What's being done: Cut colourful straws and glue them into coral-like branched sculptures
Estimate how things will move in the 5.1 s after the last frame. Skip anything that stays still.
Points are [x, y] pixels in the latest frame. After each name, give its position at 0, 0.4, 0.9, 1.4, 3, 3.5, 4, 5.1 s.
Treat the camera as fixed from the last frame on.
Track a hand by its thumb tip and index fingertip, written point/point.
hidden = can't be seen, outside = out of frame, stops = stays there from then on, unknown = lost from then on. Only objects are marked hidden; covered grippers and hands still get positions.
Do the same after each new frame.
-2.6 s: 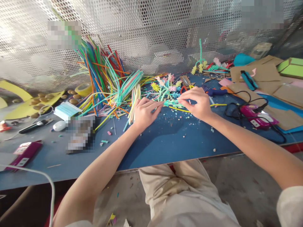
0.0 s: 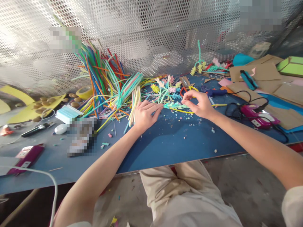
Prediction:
smartphone with lit screen: [82, 137] [82, 137] [82, 137] [82, 137] hidden hidden hidden [117, 121]
teal branched straw sprig: [173, 106] [172, 105] [172, 106] [172, 106] [175, 108] [179, 101] [184, 94] [191, 88]
right hand: [183, 102]/[185, 102] [187, 96]/[189, 98] [186, 99]/[187, 99] [181, 105]/[182, 106] [183, 107]/[184, 108] [188, 99]/[189, 100] [193, 91]/[195, 93] [200, 84]/[201, 86]

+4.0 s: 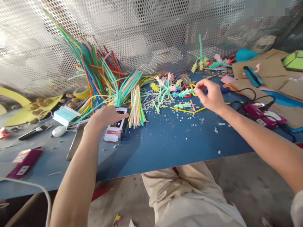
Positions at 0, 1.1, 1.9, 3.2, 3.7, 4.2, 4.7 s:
teal branched straw sprig: [186, 93] [193, 86] [193, 92] [176, 95] stops
right hand: [195, 89]/[197, 91] [203, 82]/[204, 85] [204, 86]/[204, 88] [184, 97]/[184, 100] [189, 100]/[187, 102] [190, 91]/[188, 92] [200, 78]/[195, 84]

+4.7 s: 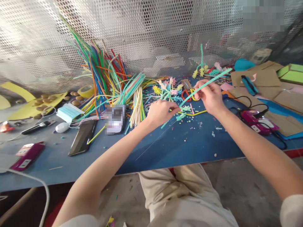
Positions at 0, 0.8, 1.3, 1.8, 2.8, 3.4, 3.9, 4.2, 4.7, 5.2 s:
red and yellow scissors: [189, 92] [189, 92] [189, 92] [189, 92] hidden [201, 71] [188, 104] [181, 113] [185, 109] [180, 114]
long teal straw: [194, 93] [178, 109] [176, 107] [177, 110] [162, 116] [152, 135] [149, 135] [149, 136] [148, 136] [146, 138]
left hand: [179, 107]/[177, 110] [166, 118]/[163, 120] [167, 118]/[166, 120] [166, 123]/[166, 124] [167, 109]/[169, 113] [167, 110]/[168, 114] [164, 107]/[166, 111] [165, 107]/[166, 112] [165, 106]/[168, 109] [164, 107]/[167, 109]
right hand: [199, 84]/[195, 90] [191, 101]/[190, 104] [191, 98]/[189, 96] [194, 94]/[191, 94] unknown

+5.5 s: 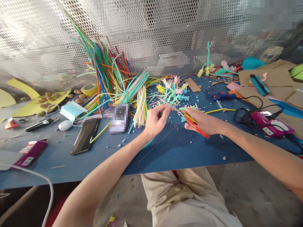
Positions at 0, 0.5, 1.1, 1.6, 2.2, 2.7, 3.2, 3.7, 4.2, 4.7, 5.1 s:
red and yellow scissors: [186, 116] [185, 116] [185, 115] [204, 86] [199, 93] stops
light green branched straw sprig: [189, 109] [189, 109] [189, 109] [189, 109] [189, 109] [189, 109] [190, 108] [197, 92] [216, 39] [179, 99] [179, 112]
left hand: [171, 108]/[174, 111] [171, 107]/[172, 112] [172, 107]/[174, 112] [169, 111]/[168, 110] [159, 102]/[159, 101] [175, 104]/[175, 105] [181, 107]/[180, 104] [187, 98]/[186, 97] [194, 67]/[196, 62] [170, 106]/[170, 111] [170, 116]/[170, 116]
right hand: [182, 126]/[190, 121] [182, 126]/[190, 120] [181, 123]/[189, 119] [201, 96]/[207, 95] [203, 90]/[201, 90] [187, 105]/[183, 100] [204, 90]/[202, 90] [209, 85]/[207, 86] [205, 88]/[203, 86] [203, 92]/[203, 95] [183, 114]/[181, 116]

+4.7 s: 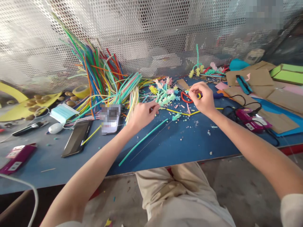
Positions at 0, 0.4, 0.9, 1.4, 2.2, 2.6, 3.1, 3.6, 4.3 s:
light green branched straw sprig: [167, 100] [169, 112] [169, 114] [170, 112] [168, 107] [169, 108] [170, 111] [170, 111] [169, 106]
short teal straw piece: hidden hidden hidden hidden [181, 112] [183, 138] stops
left hand: [159, 106]/[160, 111] [160, 116]/[161, 116] [161, 117]/[162, 117] [161, 117]/[162, 117] [159, 114]/[159, 113] [160, 115]/[160, 114] [161, 116]/[162, 116] [161, 115]/[162, 116] [160, 113]/[161, 114]
right hand: [189, 93]/[190, 95] [172, 114]/[171, 116] [172, 115]/[171, 117] [175, 110]/[174, 111] [182, 111]/[181, 113] [178, 111]/[176, 112] [173, 110]/[171, 110] [175, 107]/[175, 108] [173, 108]/[176, 111]

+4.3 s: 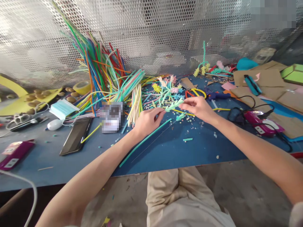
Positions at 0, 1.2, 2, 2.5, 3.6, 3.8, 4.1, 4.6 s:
light green branched straw sprig: [174, 105] [176, 106] [187, 127] [188, 131] [186, 125] [186, 126] [186, 125] [185, 122]
left hand: [164, 113]/[165, 113] [164, 113]/[165, 112] [172, 129]/[174, 126] [174, 131]/[175, 129] [173, 128]/[174, 127] [173, 128]/[174, 127] [173, 128]/[174, 127] [173, 125]/[174, 124]
right hand: [179, 107]/[182, 110] [190, 97]/[189, 98] [194, 91]/[191, 96] [190, 96]/[191, 97] [193, 98]/[198, 101] [194, 99]/[198, 101] [197, 103]/[198, 102] [195, 115]/[192, 113]

